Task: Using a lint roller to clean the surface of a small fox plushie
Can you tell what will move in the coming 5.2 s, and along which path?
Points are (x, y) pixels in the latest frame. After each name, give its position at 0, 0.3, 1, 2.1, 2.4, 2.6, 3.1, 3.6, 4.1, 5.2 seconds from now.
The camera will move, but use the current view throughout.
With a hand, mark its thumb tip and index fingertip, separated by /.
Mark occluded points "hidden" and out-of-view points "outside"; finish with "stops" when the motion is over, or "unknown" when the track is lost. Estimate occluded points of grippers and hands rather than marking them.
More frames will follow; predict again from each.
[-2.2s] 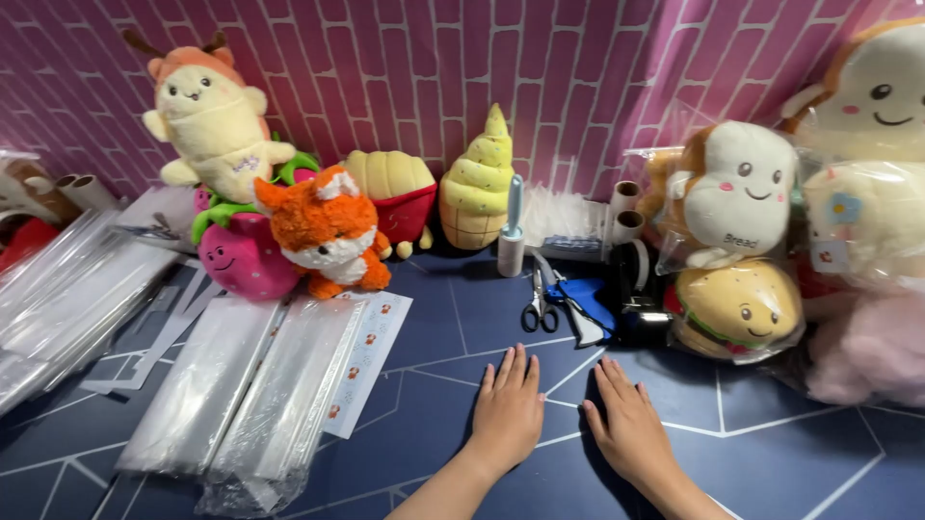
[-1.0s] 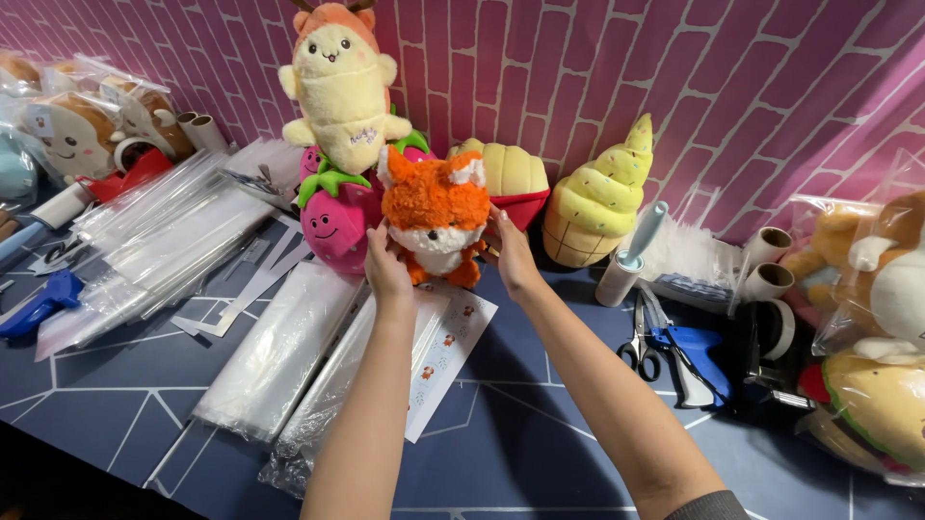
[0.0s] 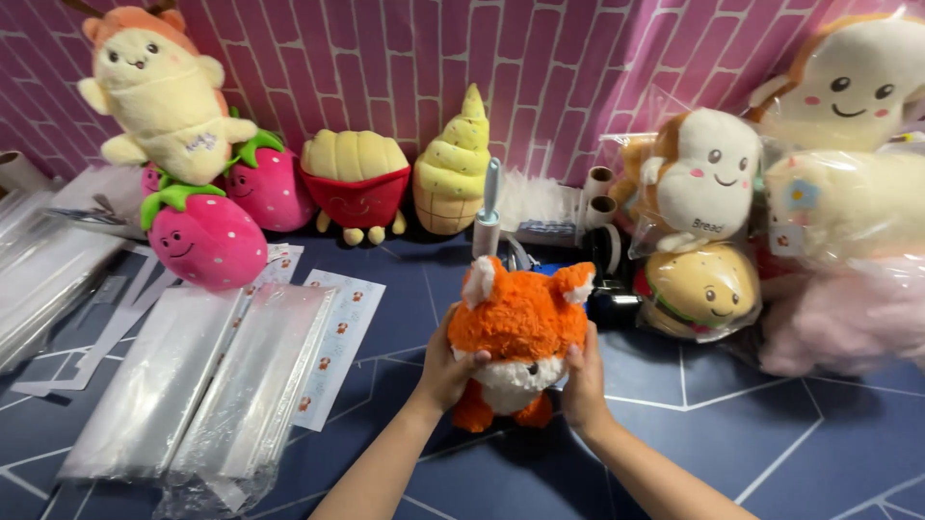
orange fox plushie: (516, 344) (502, 349) (492, 338) (489, 332) (492, 330) (493, 330) (496, 330) (500, 331) (506, 331) (509, 328)
lint roller with light blue handle: (487, 224) (487, 224) (487, 224) (517, 245) (615, 296) (575, 320) (553, 349) (545, 358) (522, 371) (511, 386)
left hand: (490, 352)/(482, 309) (455, 363)/(477, 320) (442, 354)/(472, 325) (461, 337)/(469, 324) (461, 353)/(477, 325) (503, 386)/(484, 333) (500, 372)/(491, 329) (505, 371)/(498, 336) (511, 375)/(504, 332) (509, 373)/(494, 328)
right hand: (573, 346)/(564, 325) (557, 352)/(524, 329) (526, 209)/(527, 199) (555, 264)/(554, 264) (644, 333)/(629, 332) (601, 350)/(598, 352) (582, 375)/(595, 381) (577, 391)/(592, 396) (562, 397)/(572, 390) (551, 413)/(567, 406)

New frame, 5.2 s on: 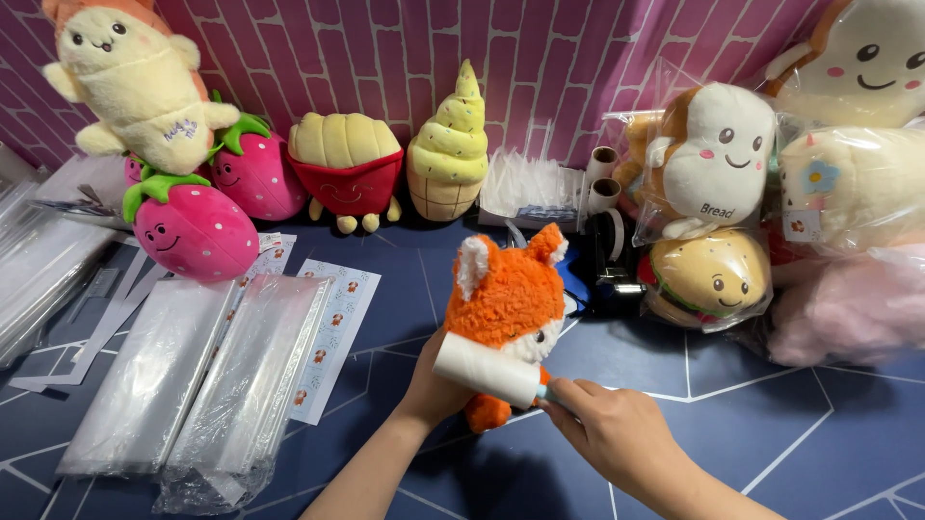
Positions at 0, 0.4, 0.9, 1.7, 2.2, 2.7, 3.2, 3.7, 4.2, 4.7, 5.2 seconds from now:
orange fox plushie: (504, 321) (499, 337) (504, 330) (495, 324) (477, 317) (473, 315) (483, 320) (497, 326) (512, 350) (510, 350) (517, 335)
lint roller with light blue handle: (507, 377) (542, 343) (538, 341) (593, 316) (550, 361) (519, 380) (524, 379) (530, 385) (557, 373) (562, 361) (561, 348)
left hand: (503, 368)/(488, 320) (501, 374)/(499, 318) (502, 375)/(486, 313) (495, 370)/(485, 320) (486, 366)/(463, 317) (469, 361)/(460, 317) (477, 368)/(466, 322) (493, 371)/(487, 323) (504, 380)/(499, 343) (508, 375)/(504, 343) (511, 376)/(501, 327)
right hand: (547, 408)/(563, 401) (579, 383)/(584, 374) (572, 385)/(593, 387) (619, 354)/(627, 371) (581, 372)/(588, 383) (560, 391)/(571, 387) (561, 395)/(574, 398) (583, 408)/(604, 406) (608, 405)/(630, 405) (604, 400)/(623, 404) (602, 379)/(605, 372)

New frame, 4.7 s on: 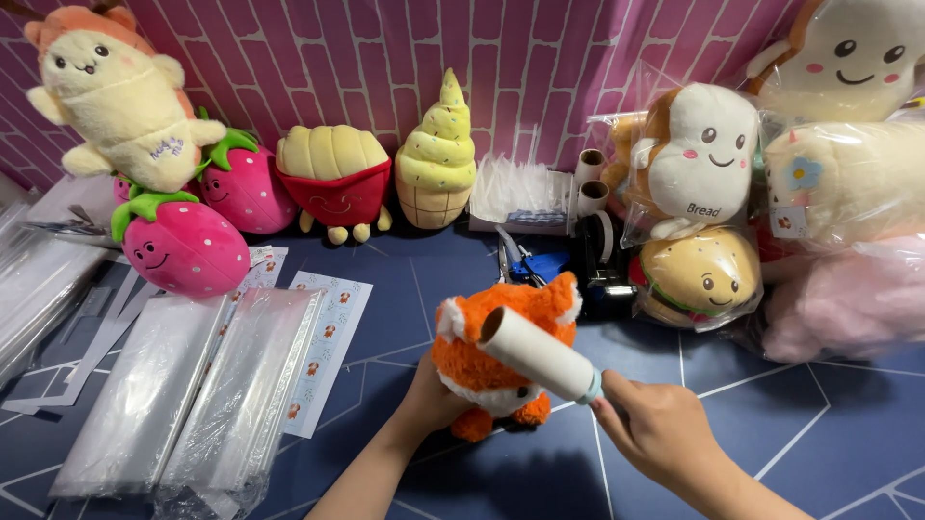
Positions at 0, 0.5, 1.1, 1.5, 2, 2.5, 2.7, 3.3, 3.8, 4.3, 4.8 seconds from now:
orange fox plushie: (500, 355) (508, 340) (501, 331) (493, 331) (489, 325) (495, 332) (496, 327) (493, 325) (478, 327) (469, 328) (465, 326)
lint roller with light blue handle: (555, 364) (552, 351) (508, 381) (551, 338) (531, 346) (534, 317) (492, 382) (504, 368) (550, 314) (557, 314) (548, 359)
left hand: (498, 380)/(495, 349) (502, 381)/(492, 332) (489, 380)/(476, 353) (472, 364)/(479, 332) (489, 385)/(476, 331) (493, 395)/(483, 339) (494, 391)/(486, 331) (490, 387)/(487, 334) (477, 394)/(460, 326) (473, 381)/(465, 330) (468, 378)/(462, 331)
right hand: (597, 402)/(617, 406) (595, 382)/(597, 374) (551, 411)/(565, 407) (582, 375)/(591, 382) (565, 378)/(583, 385) (571, 354)/(585, 362) (534, 404)/(550, 400) (543, 397)/(560, 395) (569, 345)/(562, 356) (575, 347)/(569, 353) (576, 378)/(590, 386)

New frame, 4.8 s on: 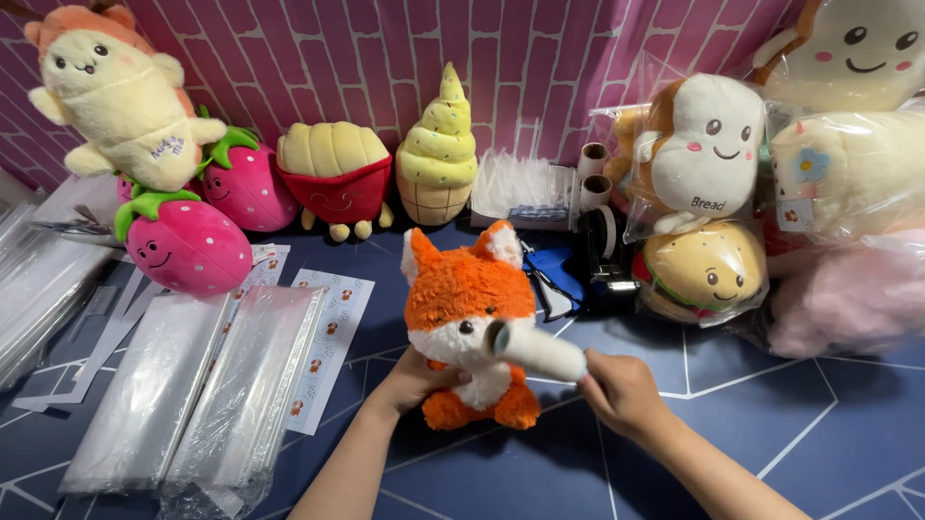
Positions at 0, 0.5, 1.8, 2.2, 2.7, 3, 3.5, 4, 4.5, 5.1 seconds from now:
orange fox plushie: (468, 324) (469, 316) (491, 321) (499, 320) (496, 320) (481, 337) (506, 340) (506, 342) (507, 335) (501, 327)
lint roller with light blue handle: (552, 357) (551, 339) (563, 321) (545, 351) (539, 360) (549, 338) (590, 304) (623, 313) (634, 273) (514, 382)
left hand: (471, 376)/(466, 328) (481, 366)/(465, 314) (504, 369)/(475, 320) (501, 377)/(475, 314) (499, 379)/(466, 311) (485, 375)/(467, 313) (496, 379)/(489, 334) (495, 381)/(486, 328) (493, 381)/(482, 333) (483, 363)/(467, 325)
right hand: (581, 375)/(595, 383) (584, 363)/(592, 371) (592, 371)/(590, 344) (573, 391)/(572, 367) (567, 395)/(563, 379) (577, 382)/(574, 359) (617, 355)/(618, 337) (645, 364)/(647, 347) (651, 328)/(663, 304) (562, 431)/(551, 405)

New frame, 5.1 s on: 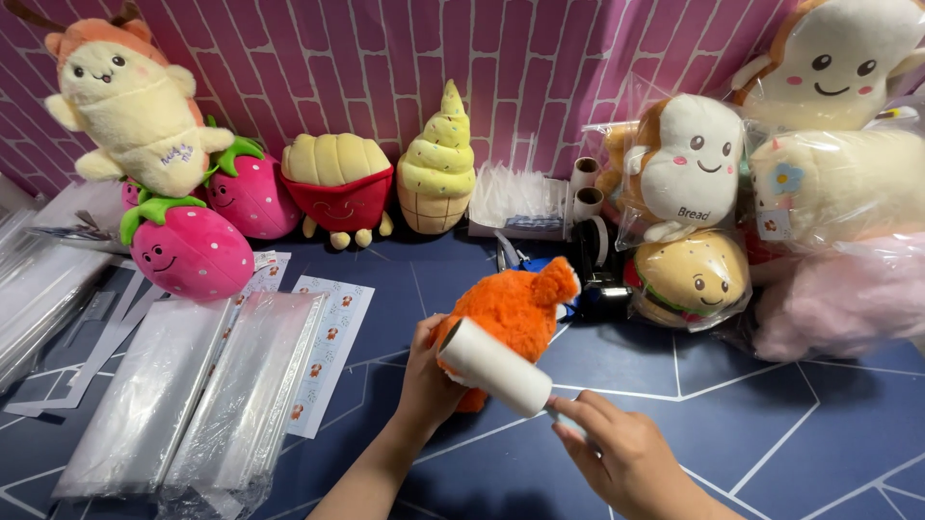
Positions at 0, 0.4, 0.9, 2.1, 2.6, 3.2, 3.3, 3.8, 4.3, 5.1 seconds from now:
lint roller with light blue handle: (515, 380) (571, 302) (584, 325) (593, 301) (581, 300) (573, 304) (559, 313) (492, 384) (528, 349) (539, 336)
left hand: (483, 365)/(467, 327) (486, 360)/(482, 321) (485, 359)/(481, 329) (483, 364)/(480, 315) (484, 368)/(478, 313) (483, 366)/(483, 324) (483, 361)/(485, 337) (489, 365)/(470, 322) (484, 356)/(477, 326) (482, 355)/(471, 321)
right hand: (561, 428)/(550, 402) (603, 357)/(599, 332) (617, 387)/(619, 361) (618, 359)/(620, 331) (602, 358)/(603, 332) (602, 366)/(599, 335) (590, 374)/(586, 345) (544, 433)/(530, 406) (565, 408)/(556, 380) (573, 393)/(568, 367)

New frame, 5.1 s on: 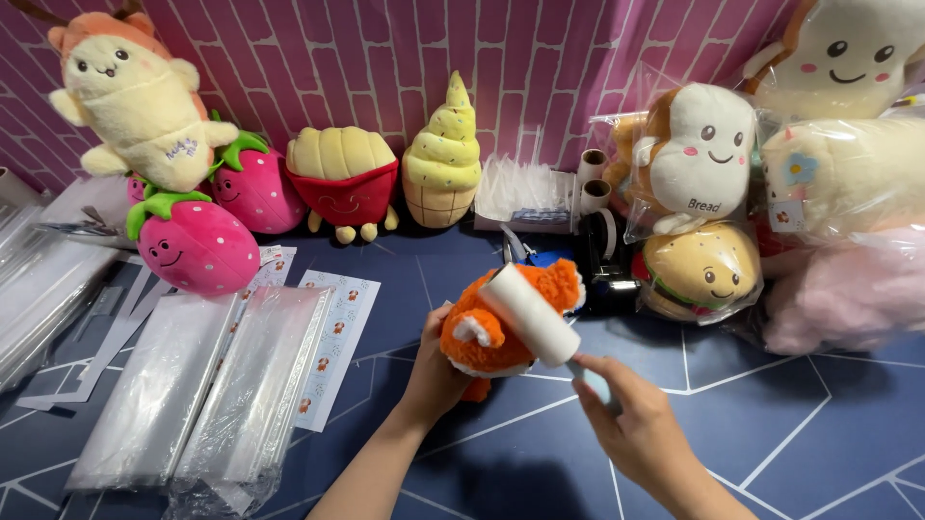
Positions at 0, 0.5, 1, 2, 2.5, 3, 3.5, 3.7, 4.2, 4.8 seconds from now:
lint roller with light blue handle: (545, 331) (517, 358) (500, 368) (525, 338) (577, 289) (566, 307) (621, 259) (565, 307) (532, 370) (578, 341)
left hand: (487, 350)/(476, 316) (486, 359)/(473, 314) (481, 357)/(453, 306) (485, 354)/(469, 310) (483, 353)/(480, 331) (484, 354)/(479, 325) (487, 357)/(477, 318) (487, 363)/(485, 321) (490, 365)/(474, 313) (476, 356)/(469, 328)
right hand: (580, 389)/(574, 362) (564, 416)/(555, 387) (547, 419)/(538, 391) (559, 397)/(552, 369) (602, 350)/(603, 323) (597, 368)/(598, 341) (642, 311)/(644, 290) (595, 367)/(592, 341) (579, 424)/(570, 395) (607, 385)/(618, 362)

